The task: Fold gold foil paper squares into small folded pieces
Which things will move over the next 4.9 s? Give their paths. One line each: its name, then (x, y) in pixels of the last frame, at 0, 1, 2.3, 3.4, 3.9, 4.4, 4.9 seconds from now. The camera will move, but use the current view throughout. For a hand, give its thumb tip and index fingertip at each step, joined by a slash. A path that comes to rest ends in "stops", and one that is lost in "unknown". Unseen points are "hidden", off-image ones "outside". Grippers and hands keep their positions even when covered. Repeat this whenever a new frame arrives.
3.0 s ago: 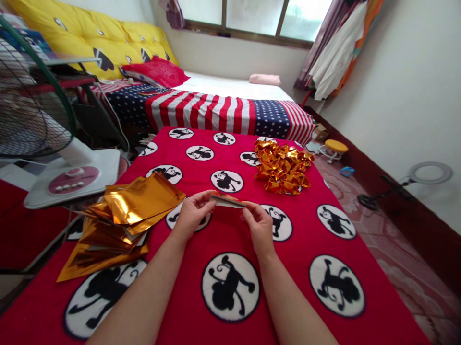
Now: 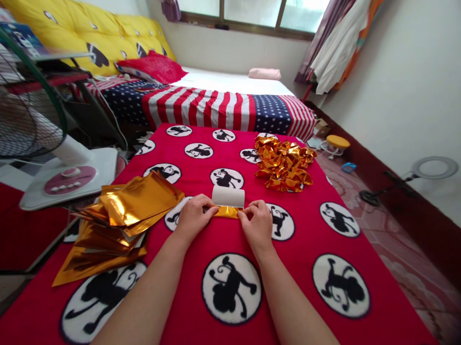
left hand: (217, 207)/(215, 210) (214, 204)/(214, 208) (213, 205)/(212, 208) (228, 210)/(219, 208) (218, 204)/(218, 207) (216, 209)/(218, 207) (210, 208)/(218, 207)
right hand: (242, 211)/(243, 216) (248, 210)/(244, 216) (247, 210)/(245, 214) (246, 209)/(246, 214) (203, 232)/(217, 203) (207, 236)/(223, 206) (218, 226)/(239, 200)

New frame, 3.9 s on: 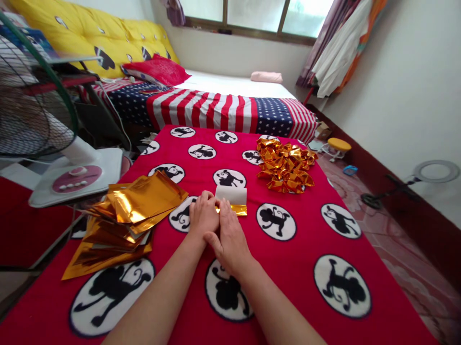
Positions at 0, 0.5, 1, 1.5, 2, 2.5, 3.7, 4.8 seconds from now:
left hand: (220, 204)/(220, 207) (218, 209)/(220, 207) (212, 208)/(220, 207) (212, 207)/(220, 208) (253, 223)/(248, 200) (234, 215)/(223, 196) (223, 202)/(223, 202) (222, 206)/(224, 206)
right hand: (206, 230)/(219, 203) (209, 235)/(225, 206) (220, 225)/(241, 200) (224, 229)/(236, 207) (227, 227)/(229, 204) (230, 227)/(236, 206) (244, 204)/(242, 203) (244, 207)/(248, 198)

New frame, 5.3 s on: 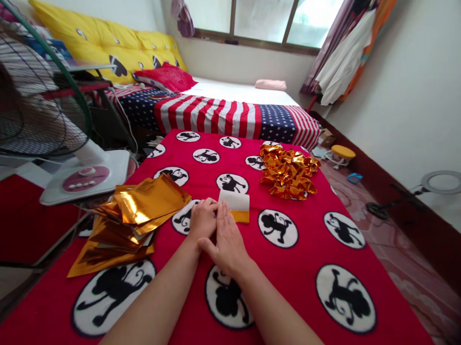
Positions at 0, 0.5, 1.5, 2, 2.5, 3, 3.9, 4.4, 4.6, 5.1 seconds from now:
gold foil sheet with white backing: (235, 206) (232, 206) (233, 206) (242, 211) (233, 213) (236, 222) (237, 217) stops
left hand: (220, 209)/(223, 211) (222, 210)/(225, 210) (226, 226)/(225, 203) (227, 207)/(226, 210) (223, 202)/(223, 199) (236, 218)/(235, 203) (234, 214)/(234, 212) (233, 213)/(231, 213) (233, 212)/(233, 212) (234, 216)/(229, 205)
right hand: (196, 240)/(219, 206) (230, 234)/(244, 210) (242, 227)/(251, 205) (261, 216)/(259, 215) (255, 214)/(252, 207) (248, 216)/(250, 207) (244, 219)/(246, 210) (248, 217)/(247, 217) (249, 217)/(249, 218) (253, 216)/(257, 217)

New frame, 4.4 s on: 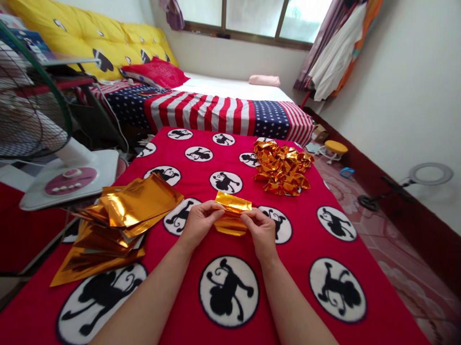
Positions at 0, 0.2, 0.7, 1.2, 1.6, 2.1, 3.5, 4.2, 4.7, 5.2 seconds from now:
gold foil sheet with white backing: (232, 214) (231, 215) (233, 214) (233, 216) (233, 216) (233, 217) (234, 218) (234, 219) (234, 220) (234, 224)
right hand: (242, 214)/(241, 215) (243, 215)/(243, 216) (247, 214)/(251, 214) (249, 212)/(252, 212) (249, 212)/(252, 205) (250, 211)/(252, 207) (250, 212)/(254, 210) (250, 212)/(252, 211) (251, 212)/(257, 207) (253, 212)/(267, 210)

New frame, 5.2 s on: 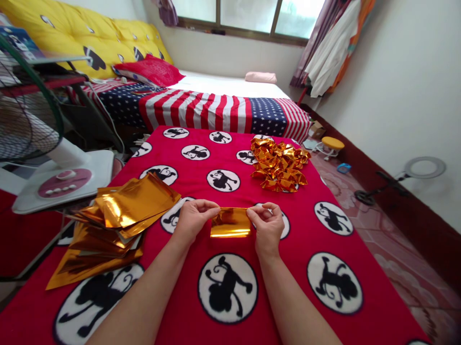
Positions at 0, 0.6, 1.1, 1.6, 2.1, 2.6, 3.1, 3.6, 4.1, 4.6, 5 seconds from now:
gold foil sheet with white backing: (231, 221) (226, 225) (224, 223) stops
left hand: (223, 209)/(219, 208) (215, 212)/(216, 212) (214, 213)/(213, 213) (220, 210)/(216, 214) (220, 212)/(216, 214) (219, 212)/(215, 214) (223, 210)/(216, 214) (218, 210)/(213, 213) (213, 211)/(213, 213) (219, 214)/(213, 212) (214, 214)/(211, 211)
right hand: (250, 209)/(265, 207) (242, 213)/(247, 210) (243, 215)/(242, 210) (241, 215)/(234, 216) (225, 211)/(235, 216) (237, 213)/(239, 212) (240, 214)/(237, 213) (229, 212)/(238, 213) (240, 212)/(238, 215) (230, 214)/(238, 213) (240, 215)/(238, 214)

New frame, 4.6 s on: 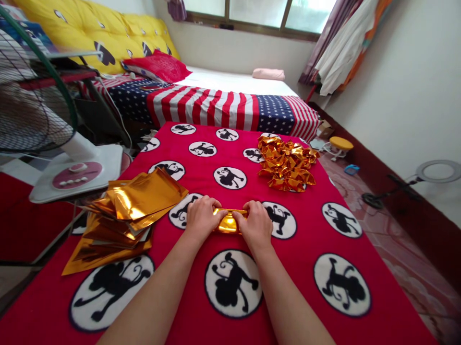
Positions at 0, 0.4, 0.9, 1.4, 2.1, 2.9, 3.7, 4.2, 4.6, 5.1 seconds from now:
left hand: (225, 210)/(220, 209) (221, 210)/(218, 208) (223, 208)/(217, 209) (229, 208)/(230, 210) (233, 213)/(233, 215) (231, 213)/(232, 214) (234, 211)/(230, 215) (227, 208)/(224, 213) (222, 205)/(220, 209) (218, 204)/(218, 208)
right hand: (237, 212)/(245, 211) (247, 212)/(245, 212) (242, 209)/(243, 204) (243, 210)/(242, 213) (237, 215)/(238, 218) (241, 215)/(243, 220) (240, 215)/(240, 218) (244, 214)/(242, 218) (245, 212)/(242, 215) (249, 209)/(243, 205)

